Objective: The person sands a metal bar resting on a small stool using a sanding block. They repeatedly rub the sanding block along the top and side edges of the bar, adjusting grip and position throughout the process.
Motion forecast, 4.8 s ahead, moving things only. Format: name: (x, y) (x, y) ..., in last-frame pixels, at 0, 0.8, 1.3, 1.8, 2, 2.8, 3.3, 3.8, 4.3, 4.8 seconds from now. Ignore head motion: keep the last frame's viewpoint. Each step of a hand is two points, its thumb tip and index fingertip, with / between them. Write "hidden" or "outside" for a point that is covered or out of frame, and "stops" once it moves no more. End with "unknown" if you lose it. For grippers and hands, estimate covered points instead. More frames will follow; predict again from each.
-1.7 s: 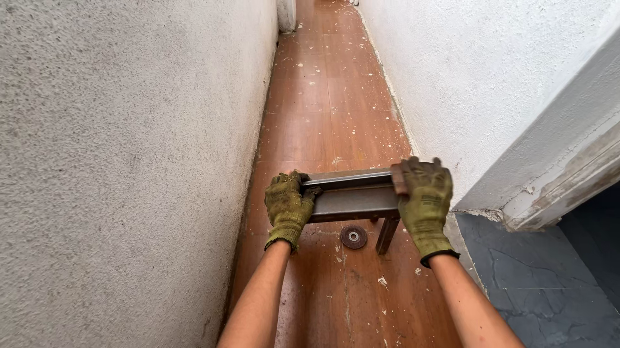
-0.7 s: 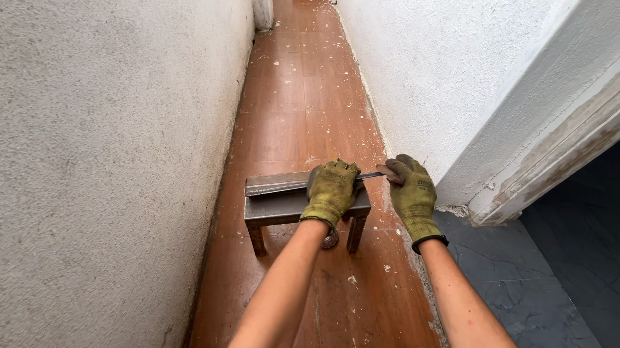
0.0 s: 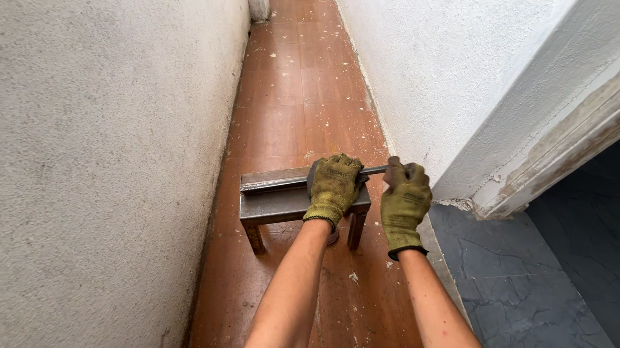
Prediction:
folded reddish-brown sandpaper: (390, 175) (393, 171) (378, 171) (377, 179) (373, 182) (376, 178) (381, 182) (392, 185) (386, 176) (405, 178)
right hand: (386, 189)/(395, 166) (403, 190)/(399, 159) (381, 188)/(390, 164) (382, 186)/(376, 157) (385, 188)/(374, 158) (373, 187)/(369, 164) (395, 188)/(384, 160) (399, 196)/(405, 174) (397, 191)/(402, 163) (418, 188)/(405, 153)

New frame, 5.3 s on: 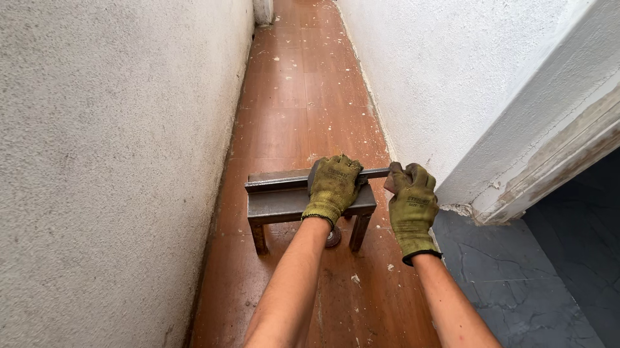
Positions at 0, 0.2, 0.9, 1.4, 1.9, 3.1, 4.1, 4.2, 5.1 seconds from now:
folded reddish-brown sandpaper: (391, 181) (387, 180) (374, 184) (384, 183) (384, 183) (395, 183) (341, 173) (331, 182) (353, 178)
left hand: (359, 179)/(356, 172) (360, 180)/(356, 174) (357, 181)/(355, 175) (361, 182)/(356, 174) (359, 182)/(356, 175) (359, 183)/(356, 176) (296, 185)/(288, 176) stops
right hand: (400, 199)/(389, 166) (393, 199)/(383, 166) (386, 188)/(388, 180) (392, 195)/(401, 178) (397, 201)/(395, 169) (410, 193)/(403, 161) (344, 184)/(336, 165) (334, 187)/(328, 168) (353, 191)/(348, 163)

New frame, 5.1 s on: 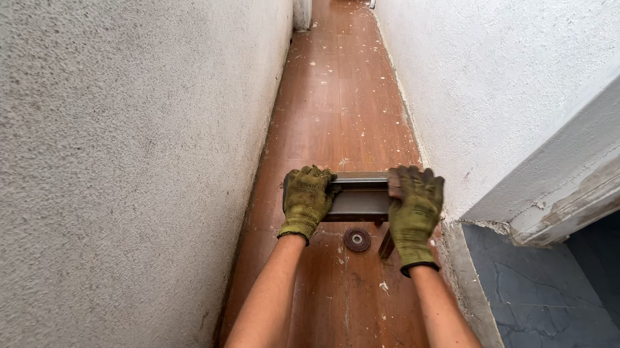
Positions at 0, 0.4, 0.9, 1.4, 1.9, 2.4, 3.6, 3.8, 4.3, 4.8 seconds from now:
folded reddish-brown sandpaper: (395, 184) (389, 188) (373, 184) (362, 189) (367, 187) (368, 189) (425, 226) (424, 222) (370, 195) (365, 194)
dark metal angle bar: (362, 182) (365, 183) (363, 184) (362, 184) (363, 183) (364, 185) (369, 195) stops
small dark metal stool: (347, 203) (347, 203) (347, 203) (347, 203) (347, 203) (347, 203) (351, 215) stops
right hand: (394, 196)/(392, 168) (394, 204)/(389, 175) (378, 197)/(379, 173) (375, 198)/(364, 169) (375, 203)/(375, 169) (376, 205)/(372, 177) (416, 220)/(412, 214) (420, 217)/(415, 213) (376, 205)/(372, 181) (383, 207)/(375, 181)

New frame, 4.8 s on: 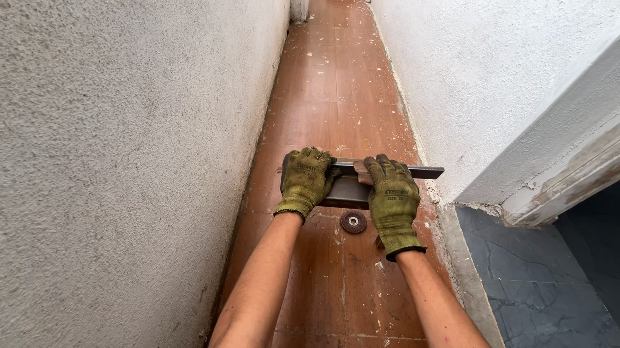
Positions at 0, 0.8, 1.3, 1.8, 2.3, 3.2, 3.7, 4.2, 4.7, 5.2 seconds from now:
folded reddish-brown sandpaper: (363, 172) (395, 174) (402, 177) (396, 182) (371, 173) (391, 169) (373, 167) (336, 174) (352, 172) (349, 165)
left hand: (340, 170)/(329, 161) (340, 171)/(329, 162) (339, 170)/(330, 160) (340, 171)/(332, 161) (340, 171)/(331, 162) (337, 170)/(331, 161) (339, 167)/(329, 159) (333, 167)/(329, 157) (336, 168)/(329, 157) (335, 169)/(338, 143)
right hand: (381, 185)/(373, 159) (401, 186)/(395, 158) (400, 184)/(407, 158) (379, 185)/(394, 161) (369, 187)/(380, 156) (386, 180)/(398, 154) (381, 178)/(383, 150) (341, 182)/(358, 154) (357, 183)/(357, 160) (349, 176)/(349, 150)

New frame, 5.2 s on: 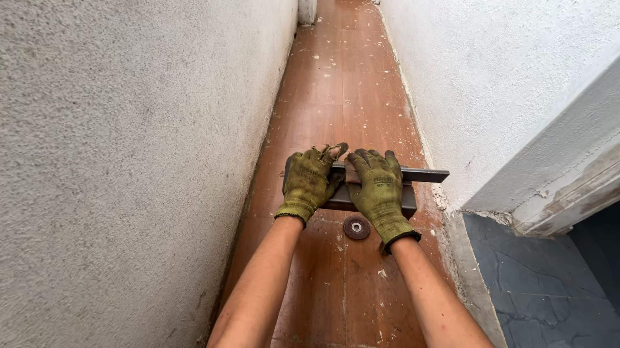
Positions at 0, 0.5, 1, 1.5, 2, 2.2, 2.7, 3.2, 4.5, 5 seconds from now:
folded reddish-brown sandpaper: (353, 169) (360, 160) (360, 157) (337, 136) (337, 143) (331, 148) (336, 158) (340, 166) (343, 169) (357, 171)
left hand: (339, 173)/(342, 147) (337, 173)/(338, 160) (348, 170)/(341, 157) (328, 144)/(321, 140) (328, 136)/(325, 126) (331, 144)/(330, 133) (328, 172)/(332, 163) (318, 176)/(333, 157) (324, 177)/(331, 164) (341, 180)/(346, 163)
right hand: (353, 180)/(353, 154) (371, 184)/(387, 166) (366, 177)/(386, 168) (372, 172)/(379, 167) stops

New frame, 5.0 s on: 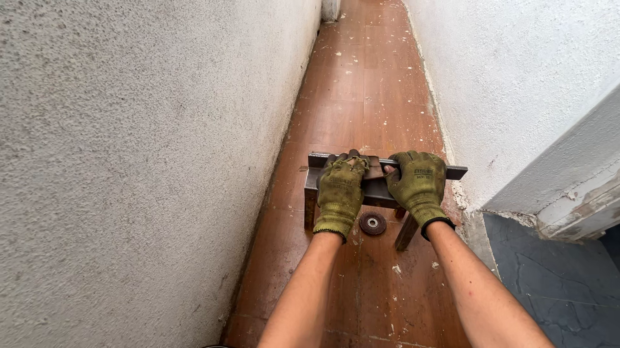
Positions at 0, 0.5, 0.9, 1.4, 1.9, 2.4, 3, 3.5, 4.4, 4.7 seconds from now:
folded reddish-brown sandpaper: (372, 167) (368, 171) (379, 172) (372, 164) (350, 162) (381, 172) (351, 164) (348, 159) (353, 166) (364, 172)
left hand: (356, 176)/(362, 159) (348, 181)/(358, 156) (354, 173)/(365, 157) (352, 175)/(367, 153) (343, 173)/(347, 150) (358, 187)/(362, 159) (342, 178)/(347, 149) (348, 181)/(349, 158) (345, 181)/(348, 151) (346, 179)/(356, 153)

